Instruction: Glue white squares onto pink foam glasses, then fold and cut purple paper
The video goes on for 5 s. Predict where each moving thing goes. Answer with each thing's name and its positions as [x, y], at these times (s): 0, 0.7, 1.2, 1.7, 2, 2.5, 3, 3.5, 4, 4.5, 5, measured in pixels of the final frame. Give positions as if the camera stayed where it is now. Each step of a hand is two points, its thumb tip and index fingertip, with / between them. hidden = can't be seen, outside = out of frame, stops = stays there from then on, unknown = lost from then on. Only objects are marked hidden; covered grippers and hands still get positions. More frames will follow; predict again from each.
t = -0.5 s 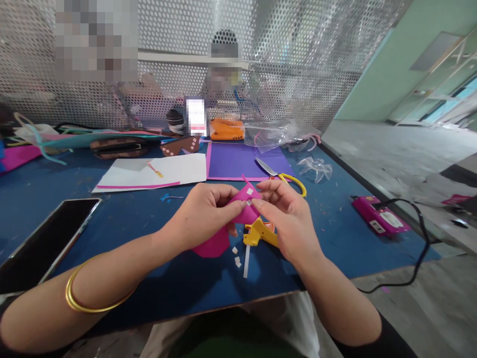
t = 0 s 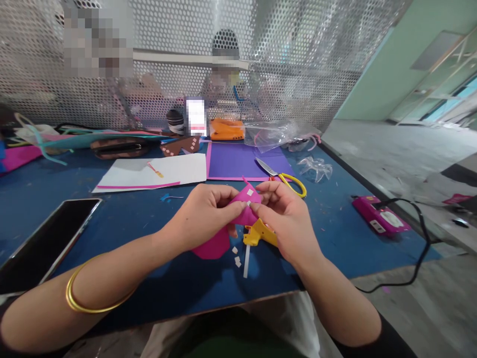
pink foam glasses: [230, 219] [231, 215] [222, 201] [223, 202] [226, 206] stops
yellow hot glue gun: [259, 233] [259, 233] [258, 230] [288, 227] [288, 254] [283, 251] stops
left hand: [250, 205]/[245, 217] [250, 208]/[248, 211] [239, 194]/[236, 191] [241, 195]/[235, 192] [245, 199]/[239, 195] [245, 201]/[242, 197] stops
right hand: [251, 205]/[257, 191] [253, 201]/[261, 185] [278, 245]/[268, 221] [279, 232]/[281, 229] [269, 252]/[274, 250] [265, 249]/[274, 249] [262, 247]/[277, 251] [263, 246]/[277, 251] [264, 246]/[281, 253] stops

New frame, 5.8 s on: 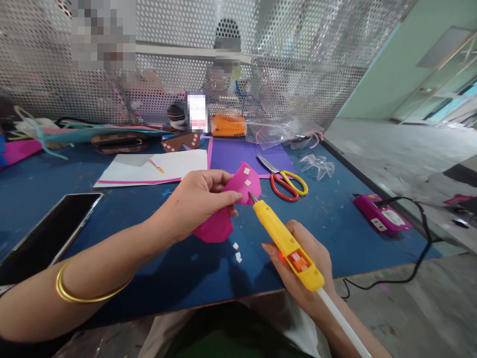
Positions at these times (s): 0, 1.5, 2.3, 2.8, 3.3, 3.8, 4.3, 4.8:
pink foam glasses: [228, 202] [229, 202] [228, 201] [226, 200] [224, 200] [220, 192] [222, 195] [224, 198]
yellow hot glue gun: [287, 245] [287, 246] [321, 230] [344, 153] [323, 162] [325, 168] stops
left hand: [250, 197]/[245, 193] [249, 197]/[246, 194] [246, 197]/[243, 193] [243, 194]/[240, 191] [244, 195]/[239, 190] [239, 187]/[234, 183] [240, 190]/[236, 186] [240, 193]/[237, 189]
right hand: [265, 239]/[283, 249] [265, 240]/[283, 250] [286, 233]/[290, 223] [322, 164]/[333, 162] [314, 167]/[329, 164] [248, 251]/[249, 257] [244, 252]/[241, 256] [248, 245]/[246, 254]

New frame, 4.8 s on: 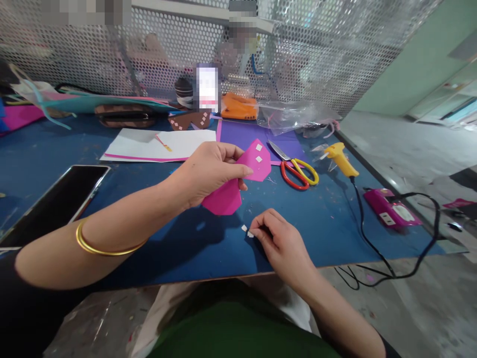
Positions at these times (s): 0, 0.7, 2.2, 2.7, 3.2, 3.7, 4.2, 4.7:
pink foam glasses: [238, 177] [238, 180] [249, 192] stops
small white square: [250, 234] [258, 220] [277, 184] [269, 188] [272, 188] [270, 189] [277, 188] [272, 188]
left hand: [256, 173]/[253, 169] [258, 177]/[255, 172] [257, 183]/[259, 185] [269, 189]/[264, 191] [270, 187]/[265, 193] [268, 189]/[265, 193] [269, 186]/[254, 169] [270, 187]/[257, 169]
right hand: [256, 227]/[254, 235] [264, 222]/[258, 218] [278, 184]/[284, 181] [273, 190]/[275, 188] [280, 188]/[278, 190] [274, 190]/[273, 196] [281, 188]/[280, 195] [278, 188]/[276, 193]

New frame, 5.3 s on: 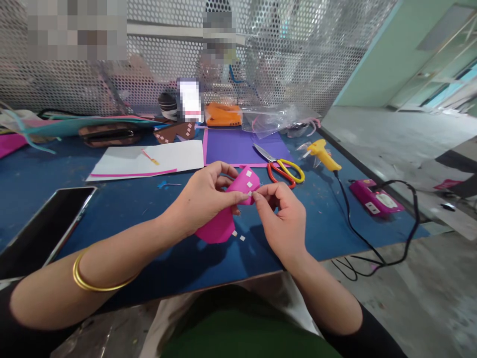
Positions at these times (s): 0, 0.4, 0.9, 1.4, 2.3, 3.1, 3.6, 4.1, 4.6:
left hand: [253, 195]/[239, 179] [252, 195]/[240, 184] [251, 195]/[239, 184] [255, 194]/[240, 184] [251, 195]/[245, 191] [252, 196]/[246, 193] [251, 200]/[248, 199] [250, 197]/[246, 193] [251, 180]/[247, 186]
right hand: [257, 193]/[255, 198] [257, 196]/[256, 200] [255, 197]/[254, 201] [258, 194]/[265, 182] [253, 198]/[259, 188] [252, 198]/[258, 187] [253, 195]/[259, 184] [265, 190]/[264, 188] [263, 189]/[261, 199]

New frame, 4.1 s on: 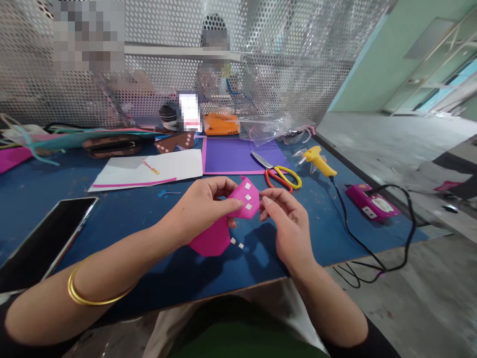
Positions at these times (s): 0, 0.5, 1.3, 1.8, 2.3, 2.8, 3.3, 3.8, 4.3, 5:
pink foam glasses: [227, 216] [228, 210] [241, 187] [237, 187] [220, 182] [217, 185] [217, 185] [215, 191] stops
yellow hot glue gun: [317, 159] [317, 159] [317, 159] [317, 159] [317, 159] [312, 158] [332, 140] [233, 223] stops
small white square: [248, 207] [250, 202] [266, 187] [259, 191] [240, 188] [237, 191] [236, 193] hidden hidden hidden
left hand: [247, 205]/[244, 201] [248, 189]/[244, 194] [203, 198]/[213, 201] [208, 194]/[208, 192] [200, 193]/[192, 189] [195, 193]/[191, 189] [194, 191]/[191, 189] [195, 191]/[197, 193] [199, 195]/[201, 195] [200, 195]/[202, 195]
right hand: [262, 198]/[261, 196] [260, 197]/[258, 207] [273, 186]/[272, 193] [265, 190]/[264, 196] [308, 163]/[317, 153] [315, 166]/[318, 162] [319, 147]/[326, 150] [227, 226]/[229, 215] [231, 224]/[228, 217] [234, 224]/[231, 218]

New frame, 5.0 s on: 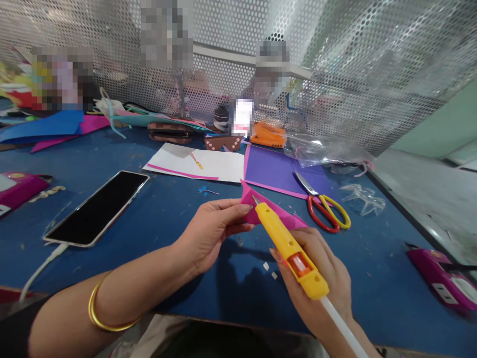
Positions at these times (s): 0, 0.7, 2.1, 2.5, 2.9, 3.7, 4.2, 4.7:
yellow hot glue gun: [289, 248] [291, 248] [292, 248] [289, 251] [294, 254] [352, 291] [390, 183] [372, 192]
left hand: [256, 206]/[255, 206] [256, 207]/[256, 206] [256, 208]/[257, 208] [255, 207]/[256, 208] [255, 207]/[256, 207] [254, 206]/[254, 206] [248, 203]/[250, 200] [245, 202]/[249, 198]
right hand: [282, 249]/[282, 242] [282, 249]/[284, 245] [278, 248]/[285, 246] [280, 249]/[282, 243] [283, 250]/[283, 243] [298, 262]/[307, 250] [364, 194]/[367, 192] [367, 204]/[373, 194]

